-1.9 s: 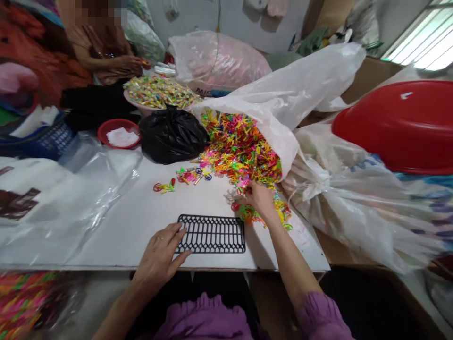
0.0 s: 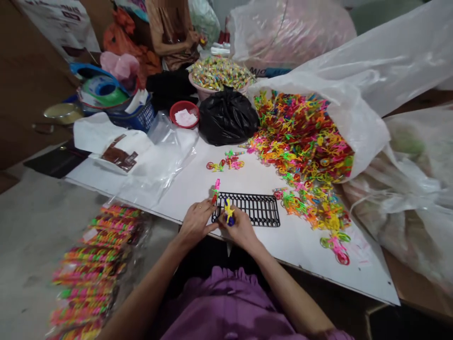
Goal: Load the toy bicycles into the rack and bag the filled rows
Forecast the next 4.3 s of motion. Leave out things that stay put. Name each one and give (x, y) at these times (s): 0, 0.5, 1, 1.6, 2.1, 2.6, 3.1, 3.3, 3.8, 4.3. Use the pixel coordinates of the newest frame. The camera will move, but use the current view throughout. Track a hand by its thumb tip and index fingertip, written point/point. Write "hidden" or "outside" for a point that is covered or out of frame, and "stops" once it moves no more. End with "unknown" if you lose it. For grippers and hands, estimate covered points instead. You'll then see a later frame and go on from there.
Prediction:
yellow toy bicycle with blue wheels: (229, 212) (212, 207) (211, 211) (210, 208) stops
green toy bicycle with red wheels: (231, 156) (231, 156) (234, 155) (236, 172) (215, 174) (251, 208) (245, 203) (240, 196) (241, 164) (200, 159)
green toy bicycle with red and yellow wheels: (285, 197) (285, 197) (285, 197) (285, 197) (285, 197) hidden hidden hidden (267, 185) (267, 186)
left hand: (218, 221)/(218, 207) (214, 216)/(218, 206) (216, 211)/(218, 206) (216, 210)/(217, 207) (222, 176)/(211, 158) (270, 211)/(260, 208) (267, 208)/(257, 205) (267, 199)/(258, 196) (262, 163)/(258, 162) (211, 154)/(207, 153)
right hand: (225, 211)/(226, 210) (216, 216)/(214, 213) (241, 151)/(241, 150) (242, 182)/(242, 179) (224, 191)/(224, 183) (281, 192)/(278, 194) (262, 173)/(259, 171) (273, 182)/(271, 181) (272, 188)/(273, 184) (271, 187)/(270, 183)

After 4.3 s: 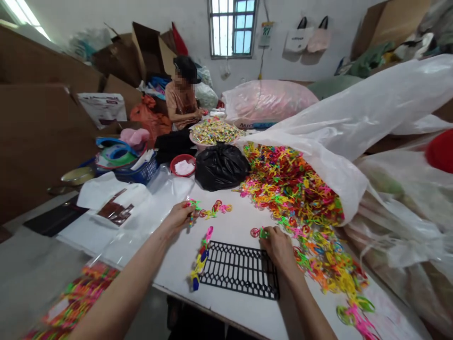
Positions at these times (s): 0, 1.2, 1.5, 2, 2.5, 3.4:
green toy bicycle with red wheels: (193, 208) (200, 197) stops
green toy bicycle with red and yellow wheels: (261, 234) (251, 221) stops
orange and pink toy bicycle: hidden (245, 181) (239, 193) (227, 215) (243, 209) (240, 218)
left hand: (201, 205)/(198, 204) (204, 222)/(207, 213) (181, 236)/(183, 228) (185, 253)/(187, 245) (194, 248)/(196, 239) (235, 222)/(231, 206)
right hand: (265, 237)/(264, 231) (242, 188)/(241, 186) (228, 205)/(229, 204) (236, 222)/(238, 219) (239, 218)/(240, 215) (238, 235)/(237, 228)

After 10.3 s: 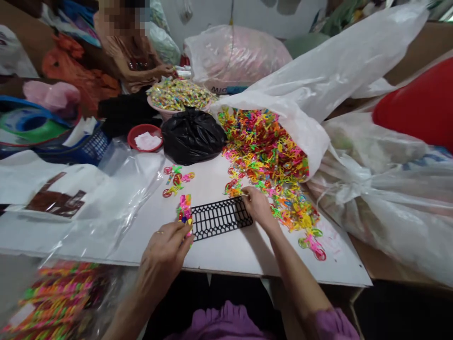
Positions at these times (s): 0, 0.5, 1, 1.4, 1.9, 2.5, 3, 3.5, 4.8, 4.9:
black plastic grid rack: (219, 217) (219, 219) (218, 220) (221, 216) (224, 226) (223, 232) stops
green toy bicycle with red and yellow wheels: (233, 187) (233, 187) (233, 187) (233, 187) (233, 187) (211, 193) (230, 204) (277, 201) (229, 210) (229, 204)
yellow toy bicycle with red and green wheels: (188, 227) (187, 230) (187, 232) (189, 239) stops
orange toy bicycle with red and green wheels: (236, 193) (232, 186) (218, 200) (197, 203) (193, 208) (198, 211) (198, 218) stops
small wrapped candy stick: (250, 195) (250, 195) (250, 195) (250, 195) (250, 195) (250, 195) (250, 195) (254, 200) (225, 211) hidden
left hand: (188, 237)/(189, 226) (187, 241)/(192, 237) (183, 232)/(185, 226) (186, 208)/(194, 203) (196, 214)/(198, 213) (199, 219)/(202, 218) (246, 183)/(246, 182) (263, 201)/(259, 199) (227, 209)/(227, 206) (227, 204)/(226, 199)
right hand: (239, 199)/(235, 195) (238, 184)/(236, 184) (205, 211)/(209, 212) (195, 211)/(195, 210) (201, 215)/(199, 213) (212, 196)/(211, 192) (229, 207)/(226, 206) (280, 199)/(278, 203) (231, 204)/(233, 208) (231, 199)/(231, 201)

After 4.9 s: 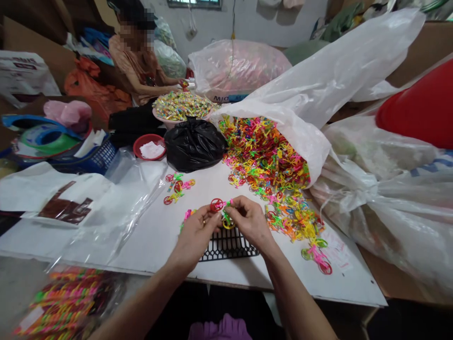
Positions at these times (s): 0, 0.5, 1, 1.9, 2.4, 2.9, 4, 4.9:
black plastic grid rack: (225, 243) (225, 243) (217, 233) (217, 225) stops
green toy bicycle with red and yellow wheels: (223, 212) (208, 199) (214, 223) (190, 249) (195, 241) stops
yellow toy bicycle with red wheels: hidden hidden hidden hidden (235, 177) (236, 174) (202, 216) (203, 221)
left hand: (222, 212)/(222, 207) (204, 207)/(201, 192) (185, 246)/(193, 234) (196, 250)/(197, 238) (183, 253)/(192, 243) (172, 260)/(192, 247) (195, 221)/(202, 216) (201, 223)/(206, 215)
right hand: (226, 207)/(227, 209) (205, 211)/(205, 212) (213, 231)/(211, 230) (199, 248)/(195, 248) (209, 226)/(205, 224) (238, 174)/(238, 175) (202, 223)/(200, 220) (204, 226)/(201, 223)

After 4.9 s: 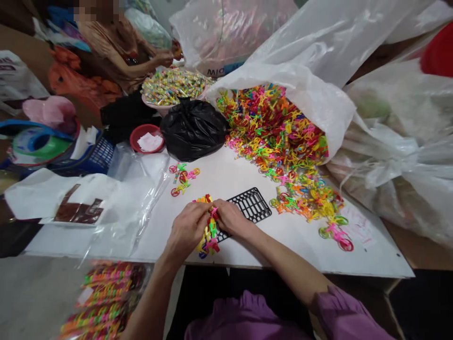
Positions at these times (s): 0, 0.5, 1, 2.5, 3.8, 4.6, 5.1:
yellow toy bicycle with red wheels: (212, 209) (208, 201) (207, 203) (198, 201) (198, 201) hidden hidden
pink toy bicycle with red and yellow wheels: hidden (233, 144) (230, 176) (223, 204) (214, 233) stops
yellow toy bicycle with pink and red wheels: hidden hidden hidden hidden (224, 167) (214, 188) (218, 202)
left hand: (210, 212)/(214, 203) (204, 216)/(212, 209) (201, 219)/(212, 211) (199, 231)/(201, 219) unknown
right hand: (214, 212)/(210, 209) (239, 157)/(234, 155) (236, 180)/(237, 178) (213, 220)/(211, 215) (234, 167)/(232, 166) (217, 209)/(222, 206) (217, 210)/(216, 210)

